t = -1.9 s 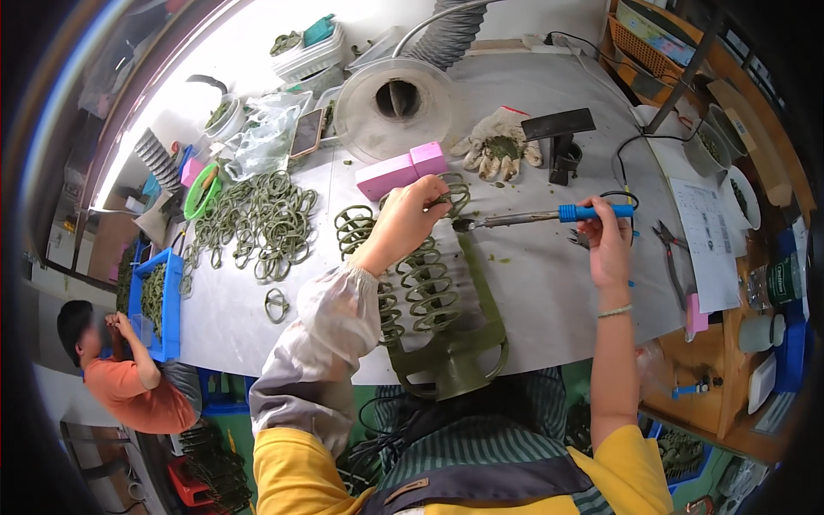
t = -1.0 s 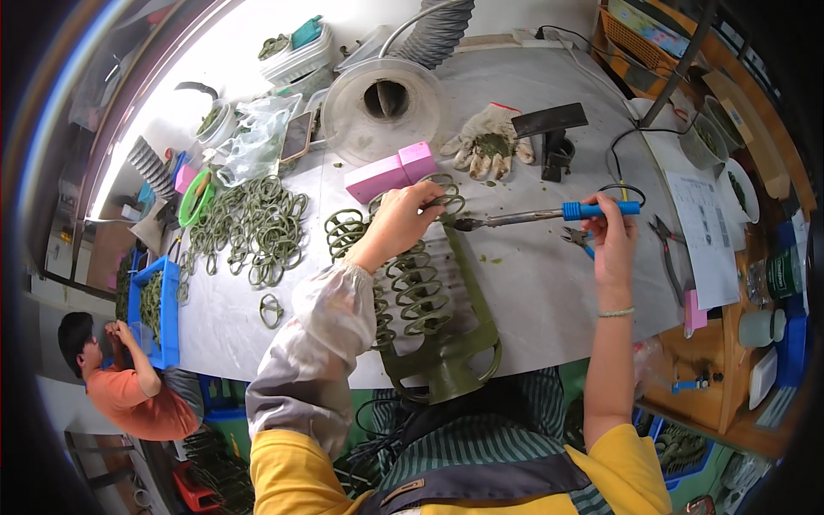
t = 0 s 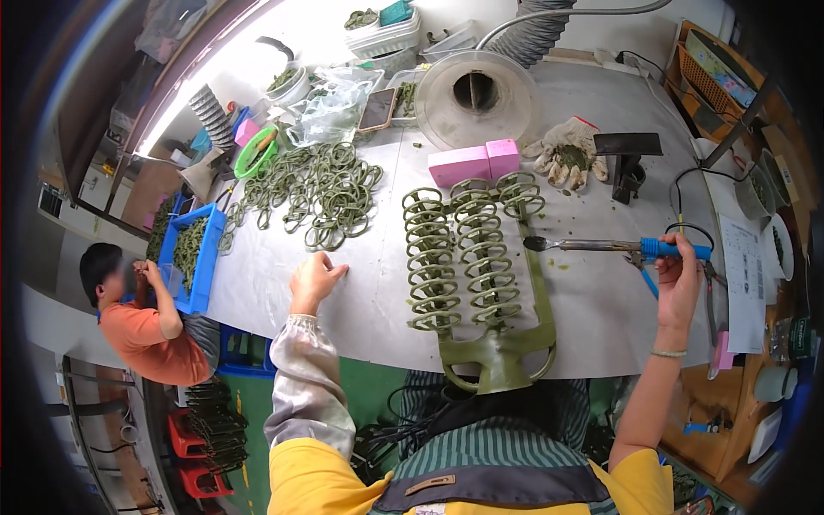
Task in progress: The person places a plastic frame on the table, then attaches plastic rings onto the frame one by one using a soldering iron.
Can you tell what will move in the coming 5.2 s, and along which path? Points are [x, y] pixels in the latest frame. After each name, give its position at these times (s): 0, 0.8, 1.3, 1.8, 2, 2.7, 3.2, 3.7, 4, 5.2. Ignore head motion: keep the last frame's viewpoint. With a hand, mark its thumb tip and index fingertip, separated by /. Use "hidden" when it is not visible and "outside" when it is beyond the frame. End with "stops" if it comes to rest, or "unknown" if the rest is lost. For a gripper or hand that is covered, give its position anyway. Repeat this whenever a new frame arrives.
blue-handled soldering iron: [631, 246] [619, 241] [608, 235] [636, 247] [635, 252] [639, 257] [636, 255] [618, 248] [612, 246] [640, 265]
green plastic ring: [330, 272] [518, 210] [524, 214] stops
green plastic ring: hidden hidden hidden hidden hidden [343, 229] [489, 227] [531, 226] [530, 225] [534, 231]
left hand: [340, 266]/[327, 271] [523, 216]/[518, 199] [529, 221]/[524, 203] [528, 218]/[525, 203] [423, 186]/[424, 180] [353, 238]/[347, 237] [497, 235]/[495, 220] [528, 229]/[528, 214] [528, 230]/[527, 215] [353, 266]/[346, 252]
right hand: [684, 238]/[670, 239] [668, 234]/[658, 237] [652, 229]/[638, 233] [682, 239]/[671, 243] [686, 244]/[674, 248] [691, 248]/[678, 251] [686, 246]/[674, 249] [663, 240]/[651, 244] [657, 239]/[645, 242] [692, 255]/[679, 256]

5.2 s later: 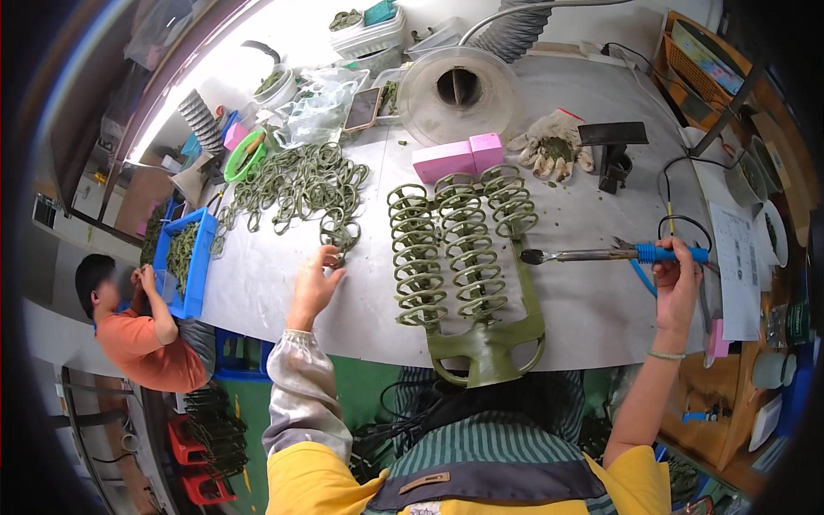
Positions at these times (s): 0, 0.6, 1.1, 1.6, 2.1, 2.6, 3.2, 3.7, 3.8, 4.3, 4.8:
blue-handled soldering iron: [627, 254] [633, 256] [624, 253] [606, 248] [603, 247] [619, 251] [630, 264] stops
green plastic ring: [333, 257] [327, 255] [505, 237] [514, 233] [513, 233] [515, 232] [520, 237] stops
green plastic ring: [331, 229] [331, 229] [331, 229] [331, 229] [331, 229] [331, 229] [335, 238] [339, 245] [339, 264] [352, 240] [500, 250]
green plastic ring: [348, 234] [348, 234] [348, 234] [348, 234] [348, 234] [348, 234] [348, 234] [365, 244] [363, 249] [353, 258] [338, 270]
left hand: [341, 266]/[333, 253] [332, 247]/[333, 246] [512, 246]/[510, 228] [518, 239]/[512, 222] [517, 239]/[511, 222] [518, 240]/[512, 223] [342, 218]/[336, 215] [333, 257]/[333, 250] [329, 274]/[333, 266] [361, 231]/[353, 225] [508, 258]/[506, 238]
right hand: [680, 242]/[667, 243] [687, 245]/[674, 246] [674, 243]/[663, 244] [653, 237]/[640, 241] [650, 236]/[636, 239] [665, 239]/[653, 241] [684, 250]/[672, 254] [688, 254]/[676, 256] [688, 254]/[676, 256] [691, 254]/[680, 256] [682, 254]/[671, 256]

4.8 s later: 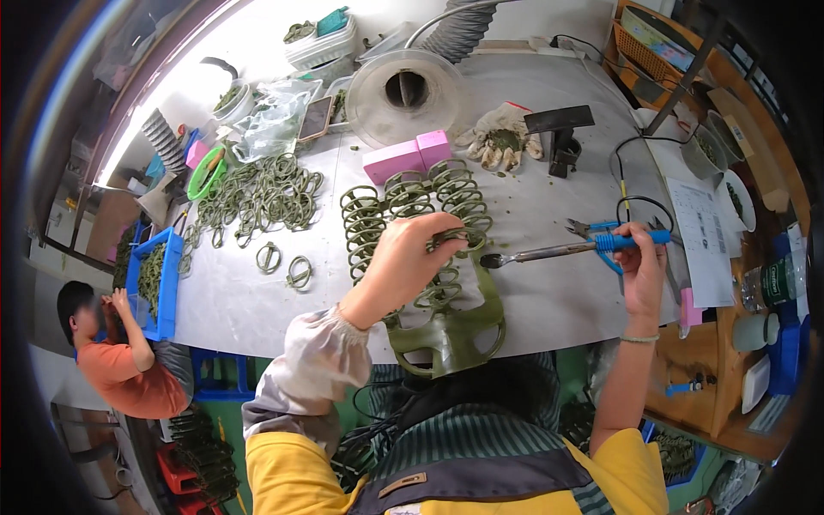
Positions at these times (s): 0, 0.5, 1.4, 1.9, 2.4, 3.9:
blue-handled soldering iron: [586, 246] [568, 240] [592, 252] [593, 255] [582, 251] [598, 262]
green plastic ring: [449, 238] [473, 239] stops
green plastic ring: [299, 272] [299, 272] [299, 272] [304, 235] [476, 251] [485, 255]
left hand: [458, 246]/[455, 227] [476, 245]/[469, 227] [368, 211]/[359, 210] [308, 238]/[305, 236] [476, 256]/[474, 240] [352, 217]/[351, 209]
right hand: [638, 227]/[626, 230] [614, 223]/[602, 229] [646, 232]/[635, 236] [647, 234]/[636, 238] [631, 231]/[620, 236] [649, 235]/[639, 242]

